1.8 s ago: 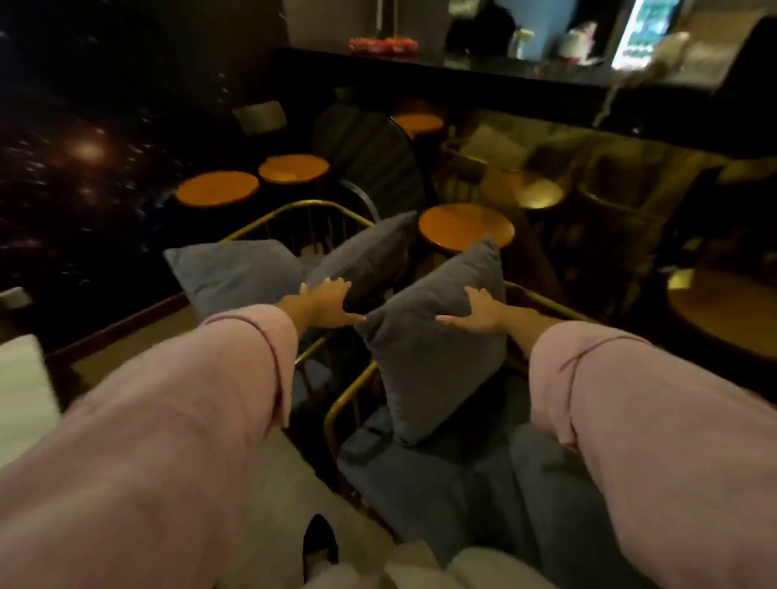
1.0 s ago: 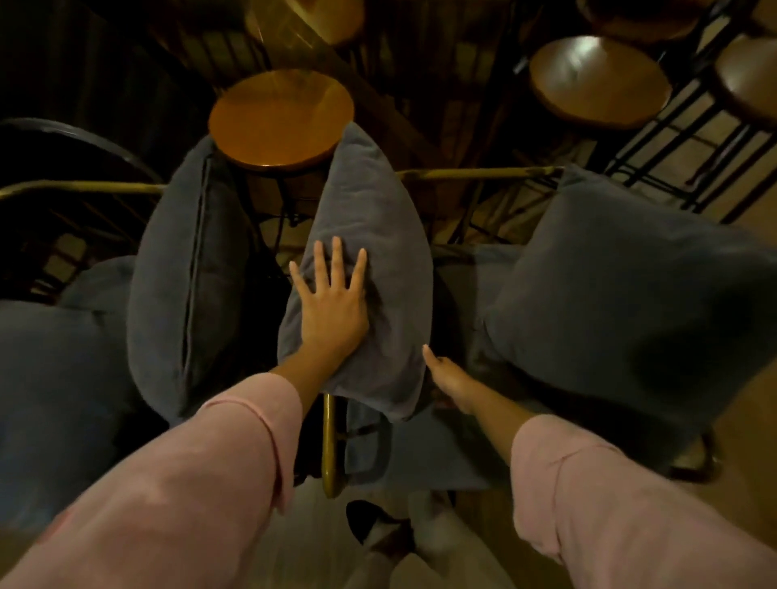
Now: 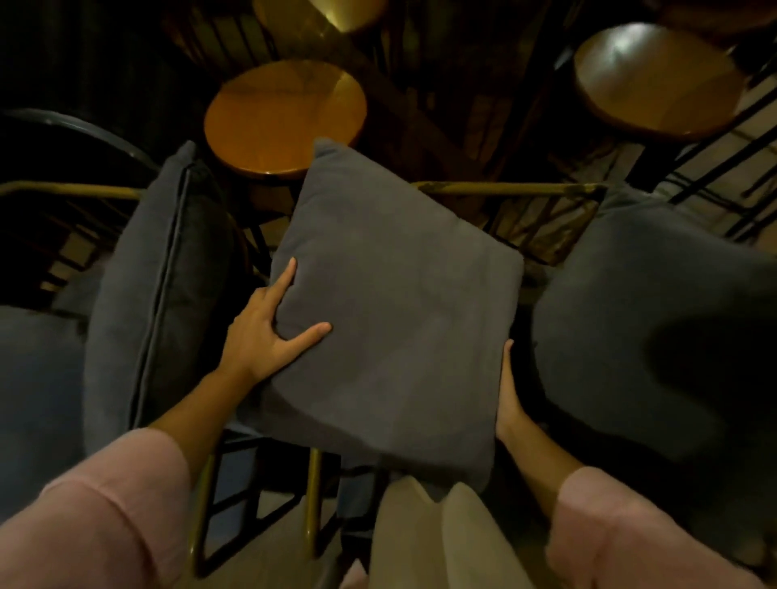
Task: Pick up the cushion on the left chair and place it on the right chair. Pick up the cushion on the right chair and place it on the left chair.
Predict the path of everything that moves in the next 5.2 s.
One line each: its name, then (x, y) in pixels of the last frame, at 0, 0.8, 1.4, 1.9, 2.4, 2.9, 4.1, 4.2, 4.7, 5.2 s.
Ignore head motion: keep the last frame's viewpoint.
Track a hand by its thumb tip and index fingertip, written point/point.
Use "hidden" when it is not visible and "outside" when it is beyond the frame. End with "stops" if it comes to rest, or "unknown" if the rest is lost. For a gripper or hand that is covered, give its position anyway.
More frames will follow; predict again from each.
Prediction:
grey square cushion: (388, 316) outside (4, 395) outside (29, 363) stops
grey square cushion: (662, 352) (662, 352) (662, 352) (662, 352) (662, 352) (693, 372) (603, 372) (558, 392) (500, 419) (513, 441)
left hand: (327, 325)/(290, 254) outside outside outside (334, 369)/(307, 321) (536, 417)/(495, 389) (513, 299)/(481, 315) (467, 329)/(438, 350) (462, 397)/(403, 387) (309, 388)/(260, 362)
right hand: (505, 335)/(469, 343) outside/(108, 115) outside outside/(14, 312) (499, 380)/(540, 348) outside (737, 386)/outside (675, 388)/(728, 362) (560, 402)/(593, 388) (431, 399)/(454, 358)

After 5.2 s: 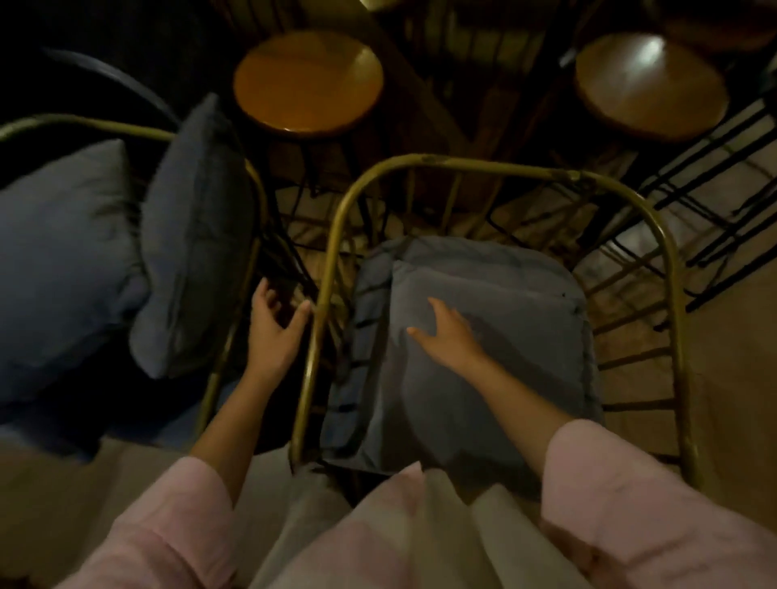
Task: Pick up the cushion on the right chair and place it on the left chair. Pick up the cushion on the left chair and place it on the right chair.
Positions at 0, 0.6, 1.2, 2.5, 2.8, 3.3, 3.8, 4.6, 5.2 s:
grey square cushion: (61, 267) (61, 267) (51, 295) (428, 179) (539, 159) (515, 212) (511, 205) (521, 192) (521, 192)
grey square cushion: (194, 243) (194, 243) (194, 243) (194, 243) (194, 243) (194, 243) (194, 243) (194, 243) (185, 257)
left hand: (305, 305)/(265, 282) outside outside outside/(265, 26) (442, 21)/(409, 2) (479, 126)/(428, 126) (447, 183)/(394, 173) (71, 316)/(67, 318) (134, 291)/(154, 308)
right hand: (407, 330)/(431, 302) (39, 231)/(98, 210) outside/(106, 204) (628, 117)/(665, 147) outside/(755, 131) (658, 152)/(647, 181) (627, 220)/(617, 245) (217, 224)/(234, 230) (117, 244)/(211, 214)

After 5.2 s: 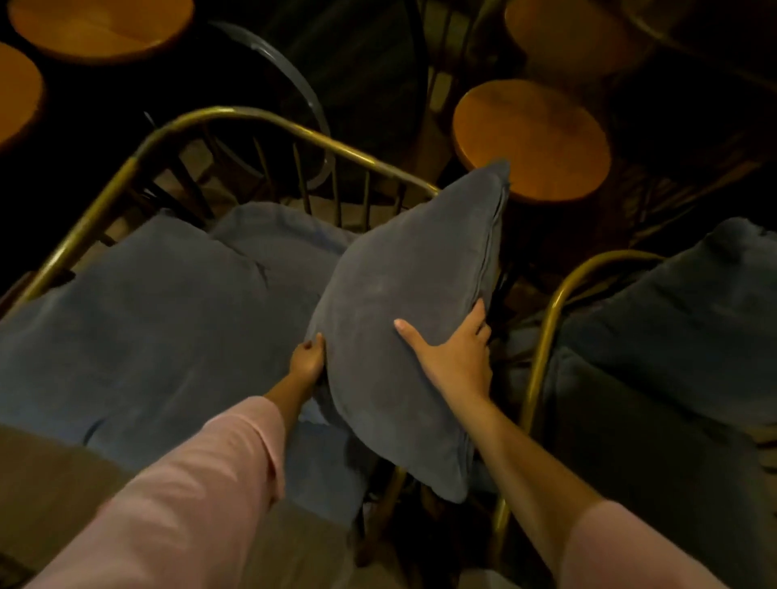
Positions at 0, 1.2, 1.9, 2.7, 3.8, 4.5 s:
grey square cushion: (407, 322) (463, 379) (690, 497) (712, 499) stops
grey square cushion: (140, 346) (140, 346) (140, 346) (140, 346) (186, 345) (271, 354)
left hand: (323, 335)/(326, 351) (365, 316)/(365, 330) outside/(636, 472) (426, 458)/(372, 419) (140, 319)/(93, 266) (161, 333)/(155, 334)
right hand: (396, 319)/(480, 297) (601, 432)/(632, 391) outside (663, 474)/(649, 454) (220, 372)/(273, 382) (271, 414)/(335, 387)

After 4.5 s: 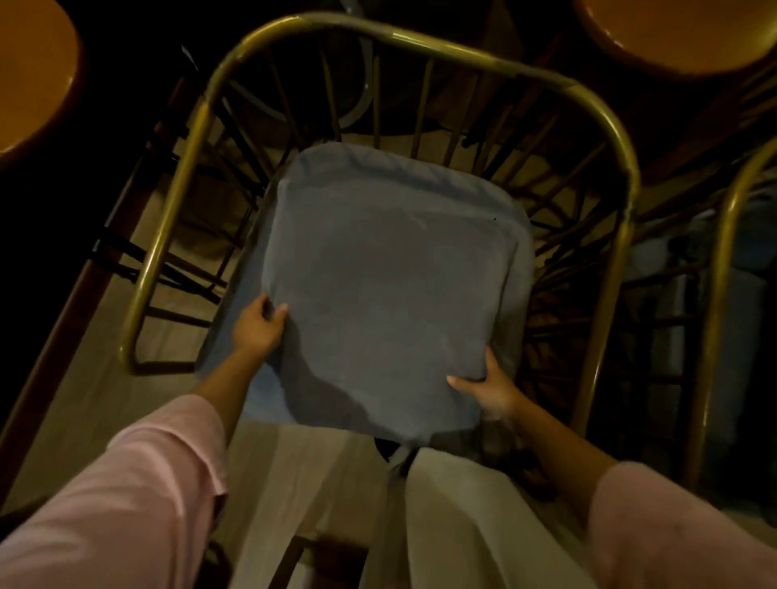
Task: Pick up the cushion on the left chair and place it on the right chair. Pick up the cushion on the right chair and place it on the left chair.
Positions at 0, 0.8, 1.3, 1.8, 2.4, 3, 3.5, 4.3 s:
grey square cushion: outside outside outside outside (696, 287) (480, 50) (441, 103) (438, 109)
grey square cushion: (382, 310) (352, 284) stops
left hand: (283, 304)/(270, 306) (744, 361)/(684, 332) outside outside outside/(758, 212) outside outside/(302, 5) (390, 114)/(341, 122)
right hand: (437, 372)/(473, 335) outside outside outside outside outside outside/(592, 50) (551, 140)/(562, 162)

